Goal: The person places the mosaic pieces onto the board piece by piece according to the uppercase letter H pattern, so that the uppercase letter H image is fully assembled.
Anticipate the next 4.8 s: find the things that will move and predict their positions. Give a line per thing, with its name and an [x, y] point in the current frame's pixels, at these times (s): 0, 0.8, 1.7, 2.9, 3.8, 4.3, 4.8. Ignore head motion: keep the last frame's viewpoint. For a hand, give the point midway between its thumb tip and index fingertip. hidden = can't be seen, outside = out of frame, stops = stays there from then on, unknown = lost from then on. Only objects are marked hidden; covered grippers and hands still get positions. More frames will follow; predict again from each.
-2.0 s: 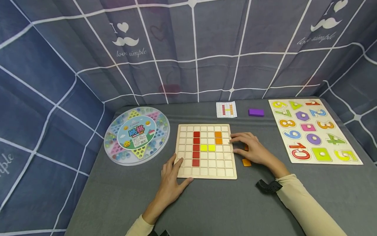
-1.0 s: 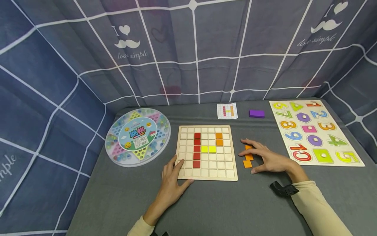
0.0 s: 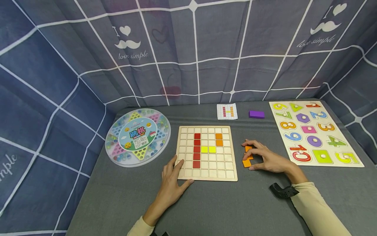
orange square mosaic tile: [247, 163] [247, 163] [243, 156] [220, 149] stops
right hand: [247, 166] [247, 166] [243, 159] [218, 152] [217, 152] [217, 153] [231, 153]

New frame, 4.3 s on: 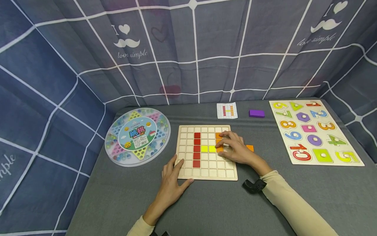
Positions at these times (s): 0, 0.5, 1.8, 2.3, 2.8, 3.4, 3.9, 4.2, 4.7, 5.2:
orange square mosaic tile: hidden hidden [247, 151] [247, 151] [247, 151] [244, 150] [227, 153] [220, 155] stops
right hand: [217, 152] [231, 152] [245, 154] [245, 153] [245, 153] [242, 153] [224, 156] [218, 158] stops

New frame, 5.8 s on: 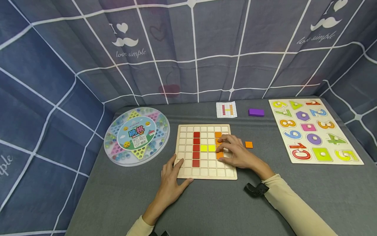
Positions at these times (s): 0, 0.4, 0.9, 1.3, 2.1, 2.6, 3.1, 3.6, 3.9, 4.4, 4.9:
orange square mosaic tile: [249, 144] [249, 144] [249, 144] [249, 145] [249, 146] [249, 146] [248, 146] [238, 149] [229, 154] [221, 162] [220, 164]
right hand: [217, 158] [222, 156] [242, 148] [246, 146] [246, 146] [246, 147] [246, 147] [236, 151] [226, 157] [218, 165] [217, 167]

